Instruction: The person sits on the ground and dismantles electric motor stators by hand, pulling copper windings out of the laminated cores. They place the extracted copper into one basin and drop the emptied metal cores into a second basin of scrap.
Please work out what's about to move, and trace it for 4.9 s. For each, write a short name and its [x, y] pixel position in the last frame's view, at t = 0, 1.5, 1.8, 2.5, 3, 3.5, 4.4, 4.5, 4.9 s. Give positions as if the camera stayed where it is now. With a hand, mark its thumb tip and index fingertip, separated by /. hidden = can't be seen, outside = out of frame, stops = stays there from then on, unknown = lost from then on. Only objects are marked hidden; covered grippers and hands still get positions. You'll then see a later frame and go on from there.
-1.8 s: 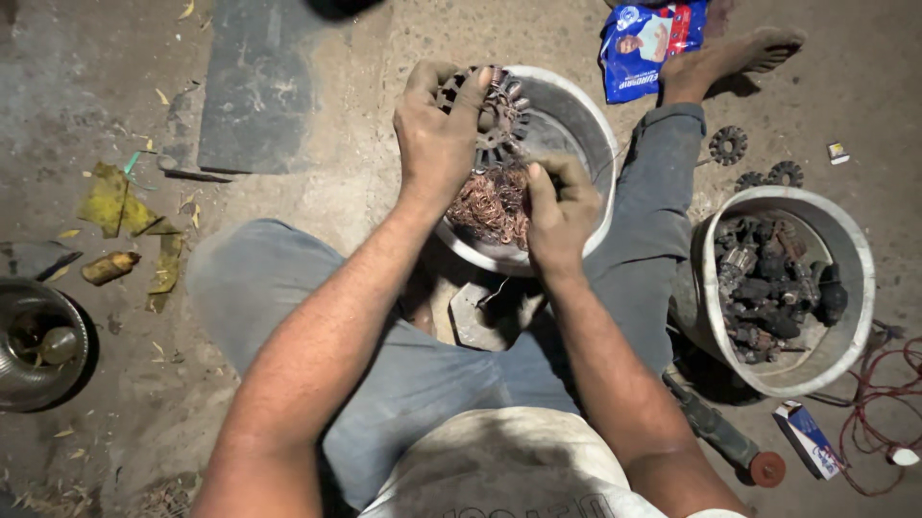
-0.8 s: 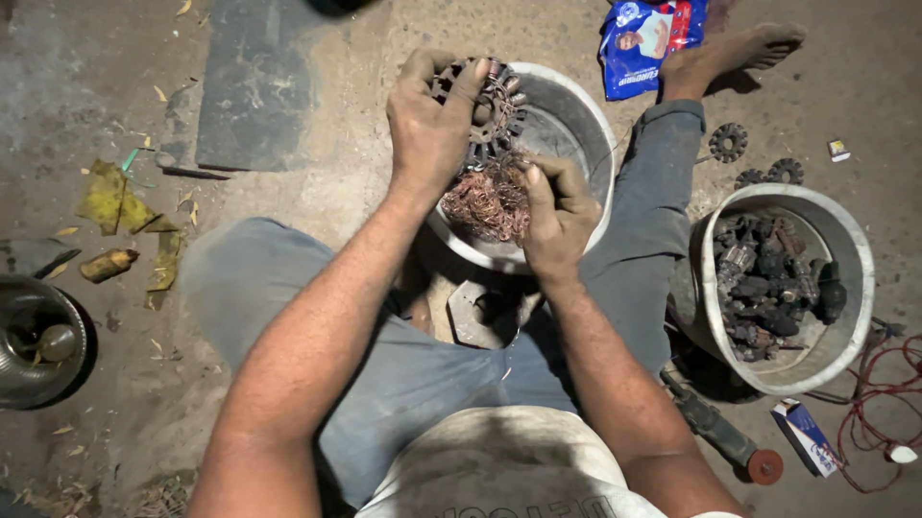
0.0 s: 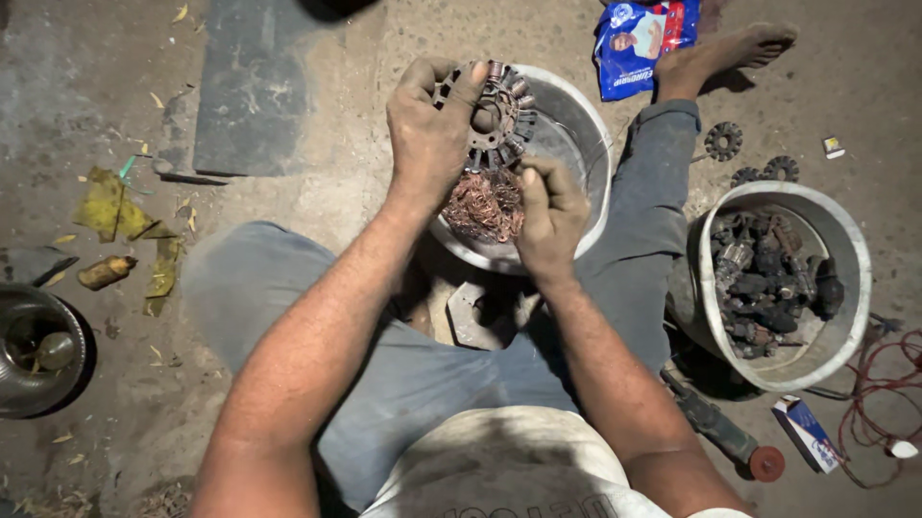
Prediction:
round motor stator with copper windings: [487, 117] [470, 107] [470, 105] [486, 114] [480, 120] [492, 127] [485, 119] stops
strand of copper wire: [516, 170] [496, 165] [516, 157] [512, 164] [517, 163] [523, 167] [507, 171] [509, 170] [522, 170]
left hand: [478, 70]/[470, 77] [456, 55]/[448, 63] [460, 55]/[454, 67] [474, 67]/[469, 73] [472, 73]/[466, 83] [481, 78]/[478, 90] [475, 74]/[468, 81] stops
right hand: [529, 171]/[520, 165] [504, 175]/[506, 157] [524, 167]/[516, 156] [523, 168]/[518, 161] [534, 165]/[531, 151] [523, 180]/[519, 167] [505, 186]/[510, 171] [513, 180]/[514, 171] [537, 180]/[532, 170]

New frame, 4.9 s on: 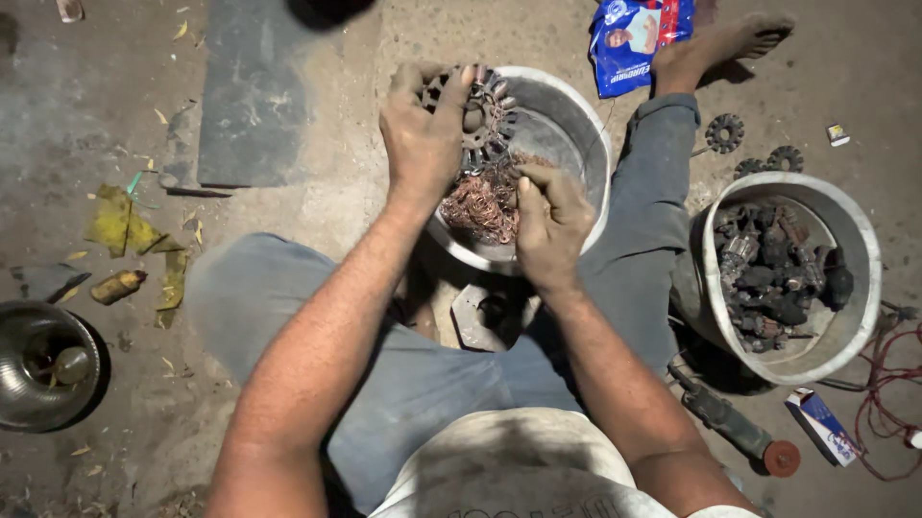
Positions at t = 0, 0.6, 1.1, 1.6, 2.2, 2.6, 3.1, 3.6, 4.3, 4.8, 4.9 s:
right hand: [529, 179]/[523, 169] [513, 189]/[510, 177] [533, 174]/[526, 165] [506, 183]/[511, 162] [530, 179]/[525, 172] [509, 182]/[511, 168] [510, 178]/[508, 167] [527, 172]/[520, 162] [512, 179]/[506, 163] [528, 170]/[517, 161] [524, 171]/[512, 163]

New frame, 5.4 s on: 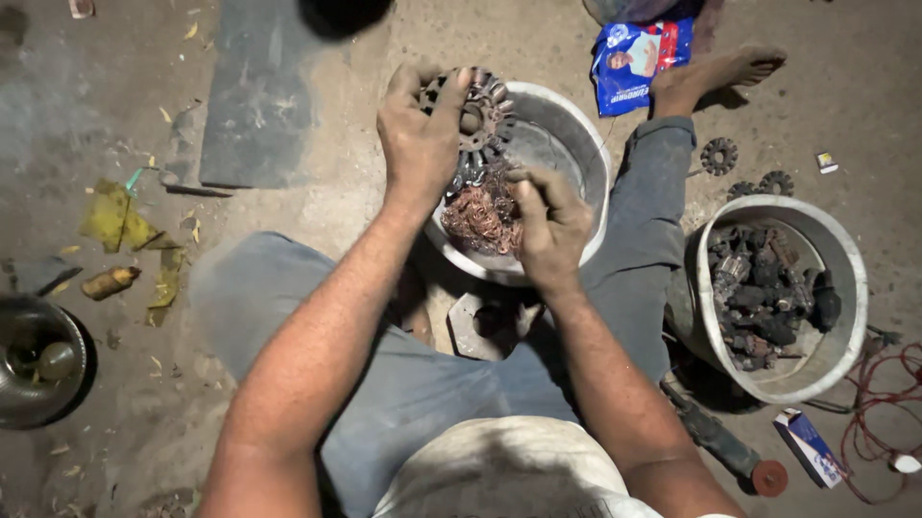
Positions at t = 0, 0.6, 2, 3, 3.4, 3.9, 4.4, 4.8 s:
round motor stator with copper windings: [471, 119] [472, 124] [478, 134] [479, 133] [471, 124] [498, 131] [500, 137] [510, 157]
strand of copper wire: [510, 177] [509, 178] [509, 182] [531, 173] [496, 198] [606, 165] [579, 162] [490, 208]
left hand: [464, 74]/[454, 80] [467, 79]/[455, 89] [474, 83]/[469, 96] [475, 86]/[462, 92] [462, 79]/[457, 86] [500, 103]/[489, 105] [498, 107]/[487, 105] [502, 109]/[496, 109]
right hand: [527, 184]/[519, 171] [523, 184]/[517, 169] [515, 186]/[509, 184] [535, 182]/[525, 172] [504, 209]/[498, 202] [637, 179]/[631, 173] [574, 198]/[607, 162] [497, 236]/[499, 203]

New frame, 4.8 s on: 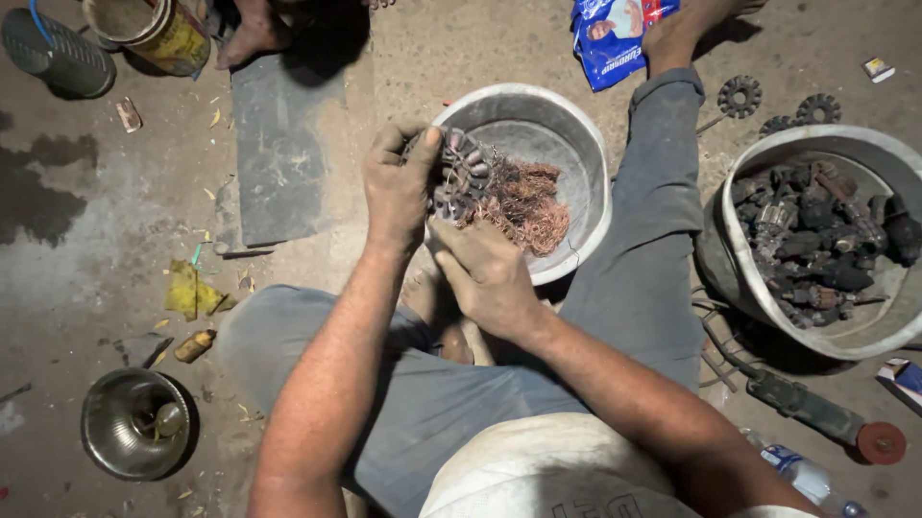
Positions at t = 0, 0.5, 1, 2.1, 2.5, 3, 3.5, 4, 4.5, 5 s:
round motor stator with copper windings: [454, 170] [456, 177] [456, 178] [434, 175] [438, 173] [418, 165] [430, 171] [404, 165] [415, 170] [397, 157]
strand of copper wire: [435, 224] [577, 139] [495, 183] [511, 177] [497, 181] [527, 168] [487, 172] [540, 147] [522, 154] [503, 162]
left hand: [431, 129]/[429, 129] [445, 142]/[440, 145] [453, 143]/[444, 144] [419, 138]/[420, 143] [428, 139]/[420, 148] [403, 134]/[404, 138] [427, 143]/[416, 143] [383, 125]/[381, 127] [403, 130]/[392, 140] [380, 120]/[378, 131]
right hand: [450, 249]/[442, 218] [590, 132]/[590, 131] [509, 200]/[504, 176] [521, 173]/[527, 166] [507, 186]/[500, 177] [542, 164]/[536, 158] [510, 174]/[503, 167] [567, 147]/[566, 141] [535, 167]/[537, 132] [522, 163]/[514, 157]

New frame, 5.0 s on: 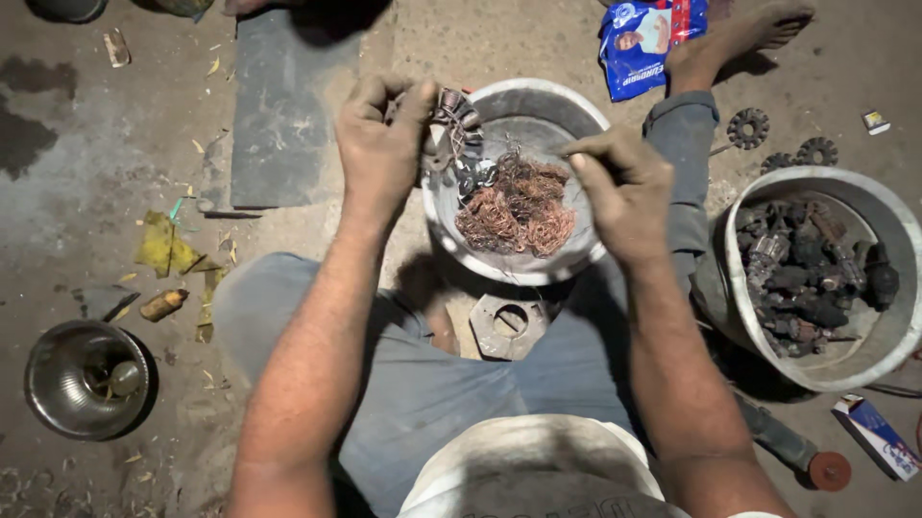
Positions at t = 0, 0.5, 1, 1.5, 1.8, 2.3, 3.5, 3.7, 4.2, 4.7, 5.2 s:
round motor stator with copper windings: [445, 132] [425, 137] [455, 147] [439, 143] [421, 116] [434, 138] [450, 150] [449, 150] [466, 165] [456, 152] [460, 152]
strand of copper wire: [553, 154] [624, 133] [515, 158] [533, 149] [529, 169] [563, 137] [509, 173] [517, 161] [518, 161] [531, 153] [496, 156]
left hand: [435, 91]/[429, 102] [405, 82]/[408, 94] [442, 95]/[436, 104] [423, 86]/[430, 102] [406, 73]/[416, 91] [430, 100]/[419, 100] [435, 99]/[428, 112] [435, 98]/[431, 114] [455, 113]/[454, 124] [449, 105]/[442, 114] [441, 97]/[435, 111]
right hand: [573, 158]/[566, 151] [641, 134]/[640, 130] [533, 170]/[530, 144] [557, 151]/[550, 145] [552, 161]/[549, 151] [578, 147]/[573, 135] [526, 175]/[529, 175] [534, 161]/[538, 162] [532, 154]/[537, 138] [549, 155]/[546, 146] [519, 176]/[519, 143]

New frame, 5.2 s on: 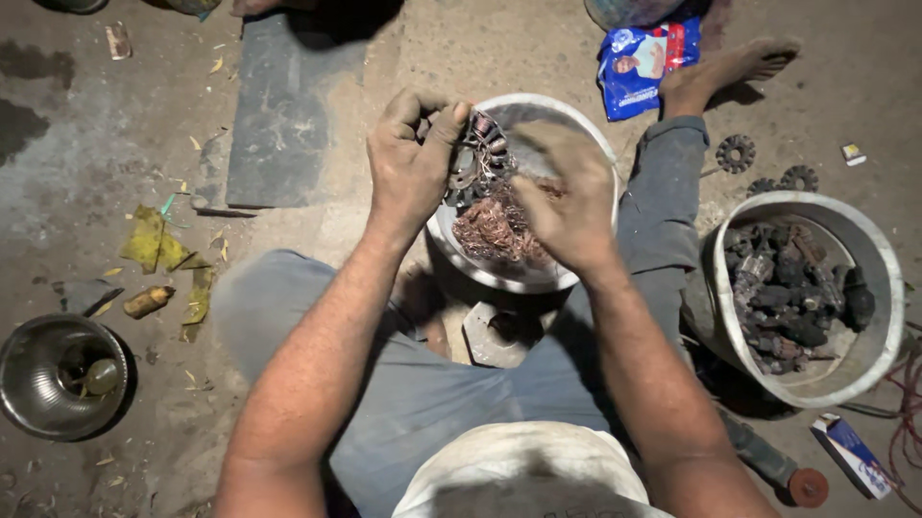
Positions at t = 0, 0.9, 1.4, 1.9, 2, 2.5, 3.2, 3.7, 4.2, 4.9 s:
round motor stator with copper windings: [473, 155] [470, 155] [468, 156] [466, 153] [456, 134] [448, 129] [480, 161] [479, 153] [490, 174] [473, 158]
strand of copper wire: [507, 161] [509, 156] [516, 148] [549, 143] [555, 145] [557, 139] [517, 164] [526, 158] [536, 162] [517, 164]
left hand: [457, 101]/[450, 115] [453, 104]/[456, 115] [450, 101]/[456, 112] [445, 95]/[454, 109] [439, 91]/[438, 104] [442, 93]/[434, 99] [465, 110]/[469, 123] [468, 105]/[462, 111] [481, 122]/[479, 130] [449, 104]/[461, 114]
right hand: [528, 182]/[530, 149] [530, 168]/[530, 136] [533, 156]/[524, 148] [566, 146]/[559, 141] [571, 148]/[564, 142] [577, 141]/[573, 129] [531, 168]/[524, 158] [543, 162]/[539, 155] [544, 163]/[533, 160] [531, 173]/[518, 149]

